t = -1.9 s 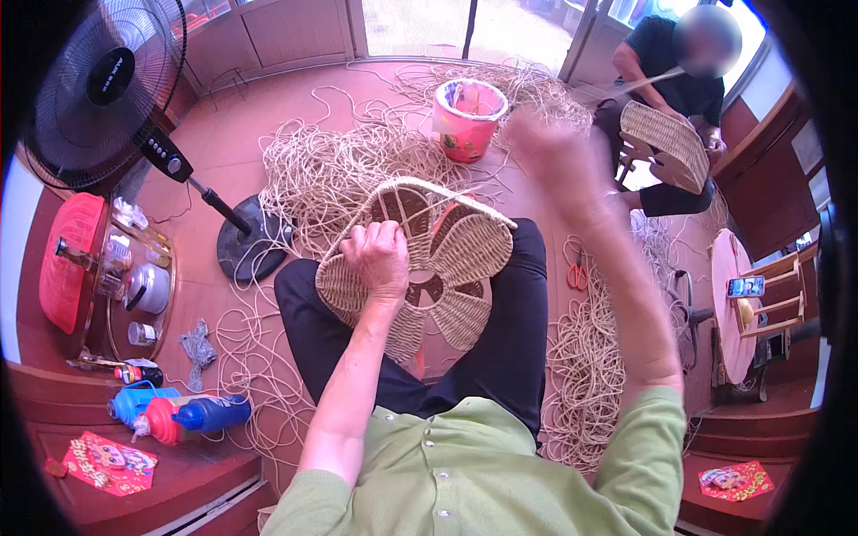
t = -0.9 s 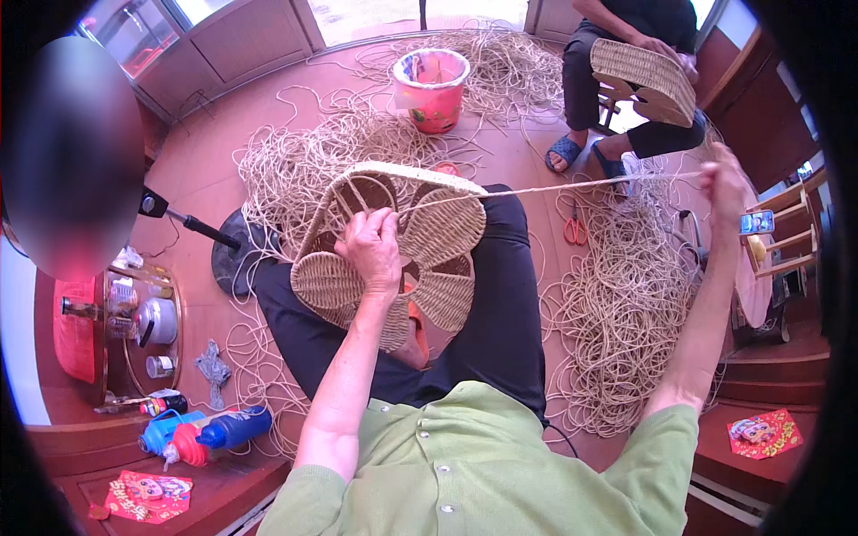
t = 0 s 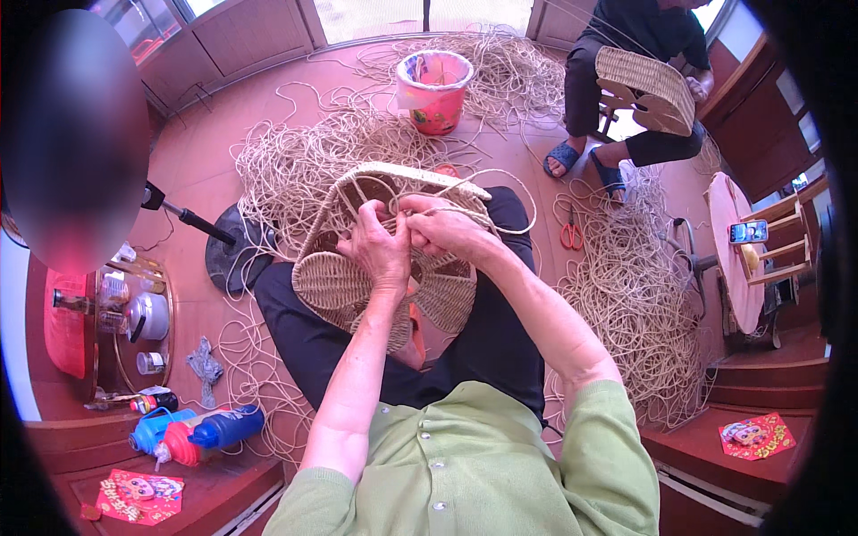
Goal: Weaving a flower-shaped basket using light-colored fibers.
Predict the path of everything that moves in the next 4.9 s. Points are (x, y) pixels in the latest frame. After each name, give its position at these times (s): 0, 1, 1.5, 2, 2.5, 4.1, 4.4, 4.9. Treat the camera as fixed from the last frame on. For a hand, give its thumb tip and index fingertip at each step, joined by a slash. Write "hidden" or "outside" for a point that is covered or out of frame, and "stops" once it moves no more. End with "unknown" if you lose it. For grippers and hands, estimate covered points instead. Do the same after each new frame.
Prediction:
light-colored fiber strand: (516, 188) (392, 232) (468, 190) (397, 204) (316, 197) (342, 245) (320, 216) (305, 255)
left hand: (402, 214)/(379, 204) (164, 370)/(167, 336) (398, 213)/(387, 212) (381, 205)/(367, 195) (253, 250)/(234, 220) (334, 257)/(325, 242) (341, 233)/(337, 231) (351, 235)/(340, 227)
right hand: (409, 219)/(399, 220) (462, 183)/(462, 199) (429, 217)/(424, 208) (413, 223)/(411, 212) (377, 216)/(382, 211) (405, 227)/(397, 213) (391, 225)/(383, 211) (351, 224)/(356, 231)

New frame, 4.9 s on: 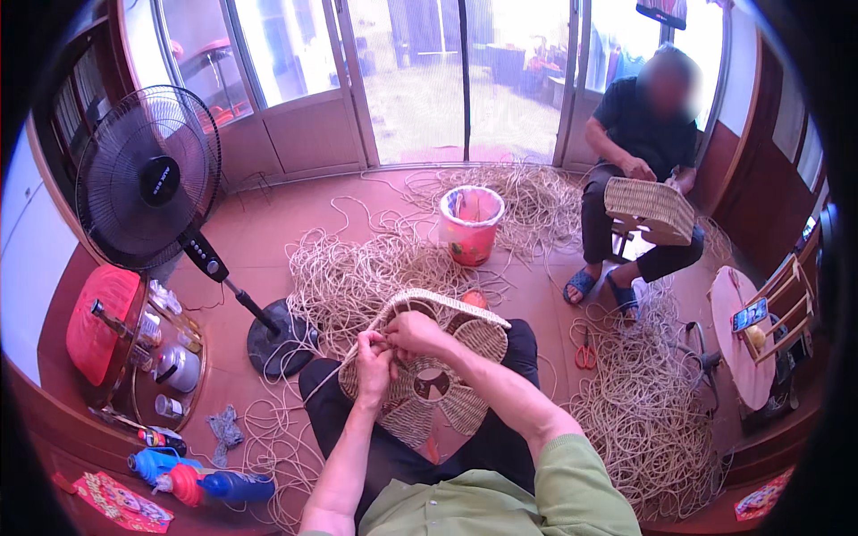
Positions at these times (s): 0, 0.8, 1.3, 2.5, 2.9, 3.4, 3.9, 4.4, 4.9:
light-colored fiber strand: (351, 356) (421, 396) (334, 413) (411, 326) (478, 272) (419, 318) (489, 318) (439, 329) (474, 336)
left hand: (392, 347)/(383, 339) (402, 351)/(404, 347) (396, 341)/(391, 343) (397, 353)/(395, 350) (409, 329)/(410, 330) (411, 340)/(406, 328) (437, 330)/(431, 333) (439, 329)/(424, 326) (439, 335)/(432, 333)
right hand: (393, 337)/(396, 344) (452, 465)/(441, 457) (359, 418)/(342, 401) (490, 305)/(492, 304) (552, 236)/(560, 224) (439, 323)/(445, 322) (534, 306)/(534, 306) (432, 329)/(438, 342) (533, 332)/(529, 347)

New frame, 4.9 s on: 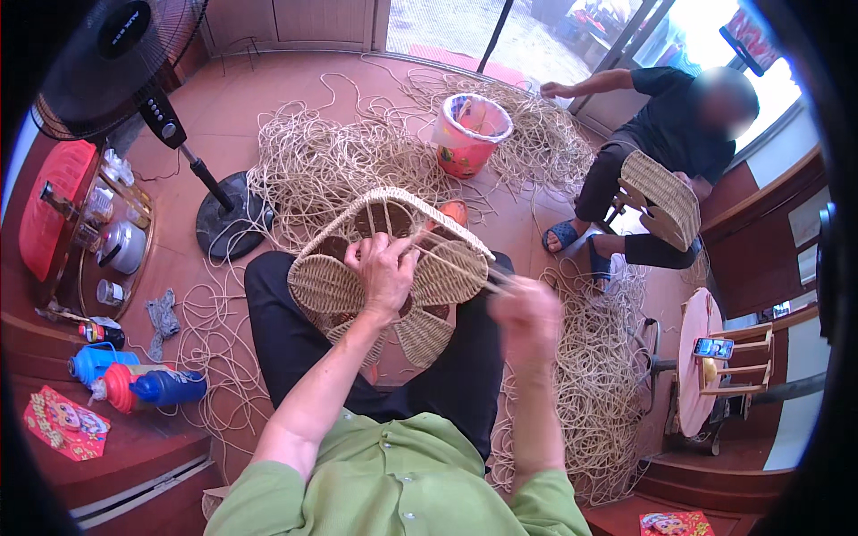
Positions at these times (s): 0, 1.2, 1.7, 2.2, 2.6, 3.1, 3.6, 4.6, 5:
light-colored fiber strand: (463, 265) (419, 241) (399, 233) (408, 150) (421, 221) (258, 274) (275, 301) (349, 235) (366, 264)
left hand: (415, 249)/(408, 243) (403, 258)/(403, 247) (385, 249)/(391, 253) (354, 233)/(354, 224) (368, 242)/(352, 233) (158, 269)/(154, 265) (327, 249)/(308, 225) (355, 259)/(338, 229) (359, 258)/(357, 239)
right hand: (533, 284)/(521, 299) (419, 250)/(424, 236) (417, 247)/(421, 239) (388, 241)/(393, 239) (395, 258)/(392, 246) (369, 255)/(375, 251) (362, 247)/(371, 251) (366, 244)/(371, 247) (369, 290)/(375, 301)

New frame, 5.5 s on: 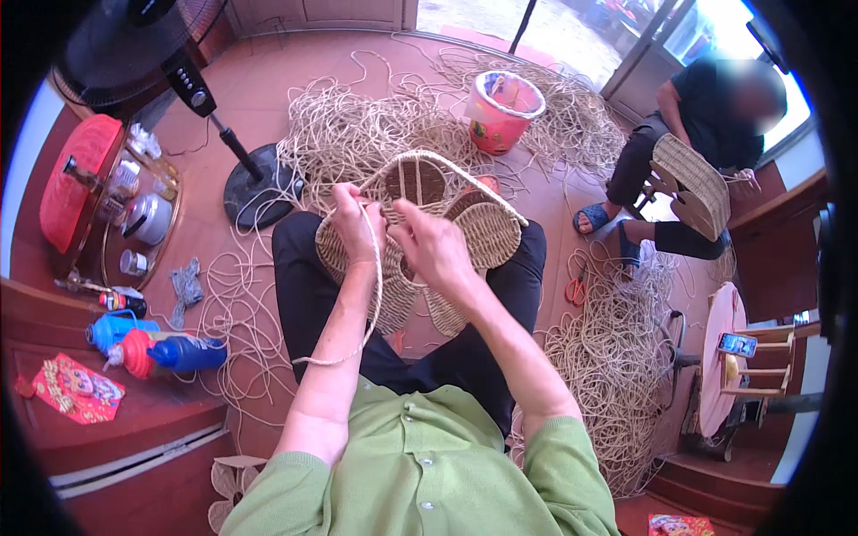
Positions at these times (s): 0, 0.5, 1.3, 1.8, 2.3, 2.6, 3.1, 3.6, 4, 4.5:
light-colored fiber strand: (377, 288) (368, 290) (333, 260) (473, 200) (431, 159) (408, 177) (490, 194) (477, 202) (453, 197) (443, 201)
left hand: (368, 204)/(355, 191) (362, 196)/(359, 175) (366, 217)/(348, 165) (398, 217)/(400, 205) (403, 207)/(402, 202) (403, 201)/(400, 200) (425, 208)/(421, 197) (429, 207)/(424, 204) (419, 193)/(408, 194) (454, 235)/(462, 246)
right hand: (390, 233)/(395, 210) (378, 201)/(381, 204) (378, 206)/(377, 215) (527, 192)/(514, 190) (420, 204)/(422, 199) (413, 190)/(420, 184) (554, 185)/(542, 188) (443, 210)/(439, 200) (430, 204)/(420, 199) (431, 207)/(437, 197)

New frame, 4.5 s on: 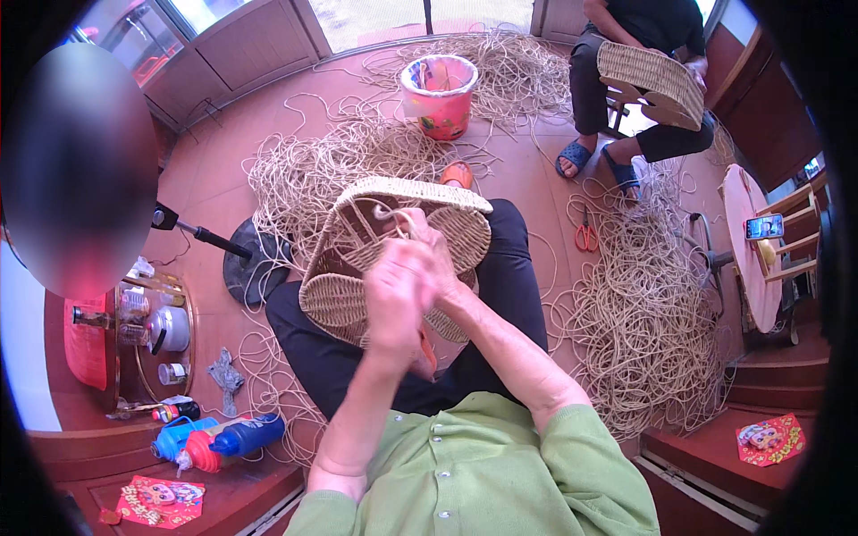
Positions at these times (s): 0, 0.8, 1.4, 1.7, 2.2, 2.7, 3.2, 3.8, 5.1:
light-colored fiber strand: (399, 221) (410, 222) (393, 212) (387, 206) (366, 258) (334, 240) (358, 217) (358, 247) (354, 230)
left hand: (417, 254)/(430, 260) (400, 220)/(394, 219) (382, 215)/(365, 199) (378, 222)/(354, 208) (320, 293)/(326, 271) (305, 267)/(285, 240) (355, 224)/(339, 197) (338, 257)/(318, 248) (352, 261)/(342, 251)
right hand: (396, 228)/(398, 215) (417, 220)/(414, 216) (405, 222)/(394, 219) (406, 220)/(395, 221) (406, 224)/(402, 210) (381, 234)/(380, 220) (375, 230)/(378, 227) (395, 240)/(391, 229) (375, 225)/(374, 238)

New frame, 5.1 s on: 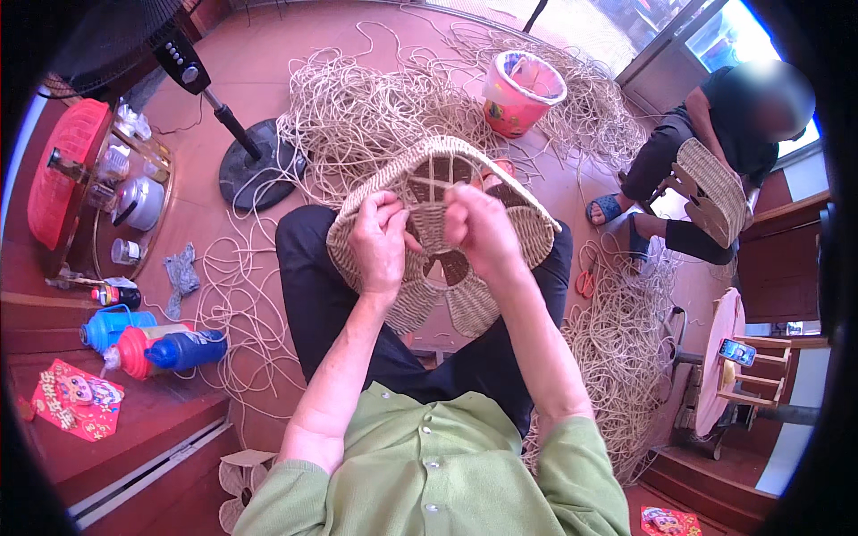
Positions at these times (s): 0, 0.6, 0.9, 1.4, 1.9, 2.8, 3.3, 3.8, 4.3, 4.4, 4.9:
flower-patterned woven basket: (440, 239) (447, 239) (444, 237) (444, 235) (448, 237) (449, 241) (446, 238) (454, 238) (458, 232) (452, 233) (448, 239)
light-colored fiber strand: (429, 182) (412, 183) (414, 189) (437, 202) (363, 203) (425, 187) (445, 163) (474, 194) (477, 195) (469, 193) (463, 190)
left hand: (404, 211)/(397, 196) (406, 210)/(394, 191) (404, 207)/(402, 202) (401, 204)/(398, 193) (398, 192)/(380, 187) (391, 212)/(381, 185) (440, 186)/(436, 185) (456, 198)/(456, 182) (469, 195)/(463, 193) (466, 193)/(461, 189) (453, 191)/(450, 187)
right hand: (454, 189)/(446, 201) (438, 181)/(425, 196) (442, 184)/(428, 199) (479, 203)/(464, 216) (426, 197)/(424, 178) (430, 208)/(422, 207) (456, 178)/(462, 183) (495, 192)/(489, 189) (488, 202)/(487, 189) (483, 203)/(479, 190) (472, 193)/(459, 188)

